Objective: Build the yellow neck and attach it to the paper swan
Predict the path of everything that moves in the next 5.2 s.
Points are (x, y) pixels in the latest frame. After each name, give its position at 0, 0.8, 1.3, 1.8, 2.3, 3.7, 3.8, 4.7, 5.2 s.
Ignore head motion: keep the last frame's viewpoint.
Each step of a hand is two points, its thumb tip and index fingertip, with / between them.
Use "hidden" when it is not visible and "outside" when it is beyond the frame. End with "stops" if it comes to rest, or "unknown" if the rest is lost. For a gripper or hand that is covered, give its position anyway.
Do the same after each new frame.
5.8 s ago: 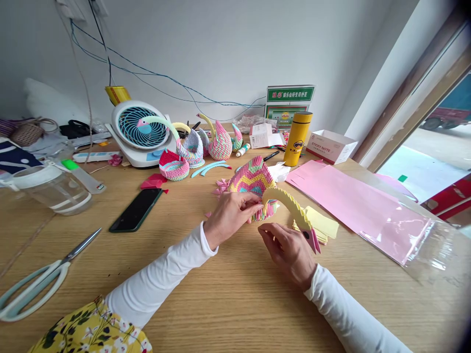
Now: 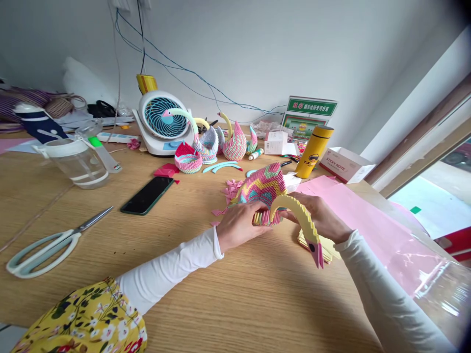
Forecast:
left hand: (273, 228)/(270, 212) (274, 223)/(268, 220) (277, 226)/(270, 212) (280, 221)/(272, 218) (242, 209)/(243, 201) (260, 214)/(251, 189) (261, 219)/(247, 188) stops
right hand: (284, 214)/(275, 206) (270, 217)/(273, 216) (273, 217)/(272, 211) (273, 214)/(272, 212) (294, 211)/(292, 197) (289, 215)/(288, 211) (293, 212)/(293, 207) (286, 212)/(287, 202) (286, 213)/(287, 201)

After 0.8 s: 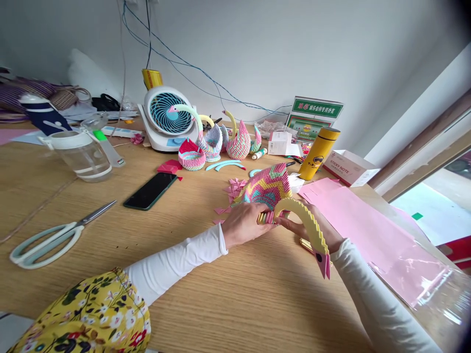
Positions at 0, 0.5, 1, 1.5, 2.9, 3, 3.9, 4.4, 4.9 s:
left hand: (277, 224)/(271, 220) (281, 227)/(274, 212) (284, 222)/(276, 219) (246, 208)/(247, 201) (263, 214)/(255, 188) (265, 219)/(251, 188) (265, 216)/(248, 188) (264, 215)/(249, 188) (261, 227)/(249, 192)
right hand: (275, 218)/(277, 217) (277, 217)/(276, 212) (278, 215)/(276, 213) (298, 212)/(296, 199) (294, 217)/(291, 212) (297, 213)/(296, 208) (290, 213)/(290, 203) (290, 214)/(291, 202) (298, 207)/(299, 200)

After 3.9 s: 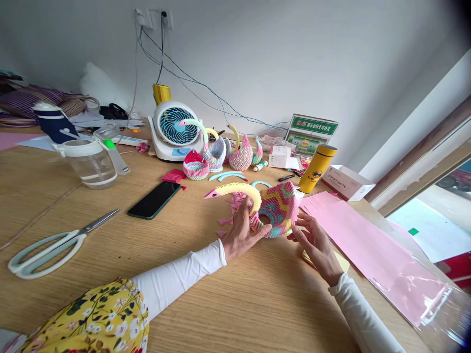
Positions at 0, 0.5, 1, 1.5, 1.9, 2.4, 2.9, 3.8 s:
left hand: (269, 228)/(252, 200) (268, 228)/(253, 200) (265, 239)/(254, 204) (270, 236)/(254, 199) (271, 237)/(253, 199) (270, 236)/(253, 200) (257, 220)/(249, 199) (258, 214)/(255, 201)
right hand: (294, 226)/(293, 216) (294, 227)/(294, 215) (301, 220)/(301, 213) (304, 218)/(294, 216) (313, 228)/(295, 214) (309, 226)/(293, 212) (309, 230)/(295, 212) (296, 226)/(290, 216)

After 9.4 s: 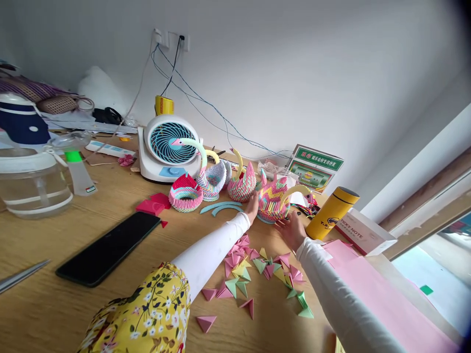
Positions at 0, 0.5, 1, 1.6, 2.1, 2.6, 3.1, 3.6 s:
right hand: (293, 211)/(282, 210) (292, 209)/(283, 210) (313, 208)/(302, 208) (316, 178)/(310, 186) (300, 187)/(301, 195) (296, 186)/(297, 194) (391, 203)/(376, 199) outside

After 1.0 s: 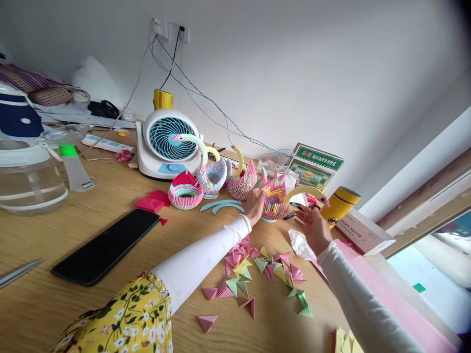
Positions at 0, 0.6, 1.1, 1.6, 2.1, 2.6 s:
left hand: (263, 191)/(264, 190) (287, 206)/(283, 193) (283, 208)/(281, 195) (285, 207)/(281, 199) (256, 210)/(258, 201) (227, 250)/(233, 240)
right hand: (314, 207)/(303, 207) (318, 178)/(312, 185) (302, 186)/(303, 195) (298, 186)/(298, 193) (396, 205)/(381, 200) outside

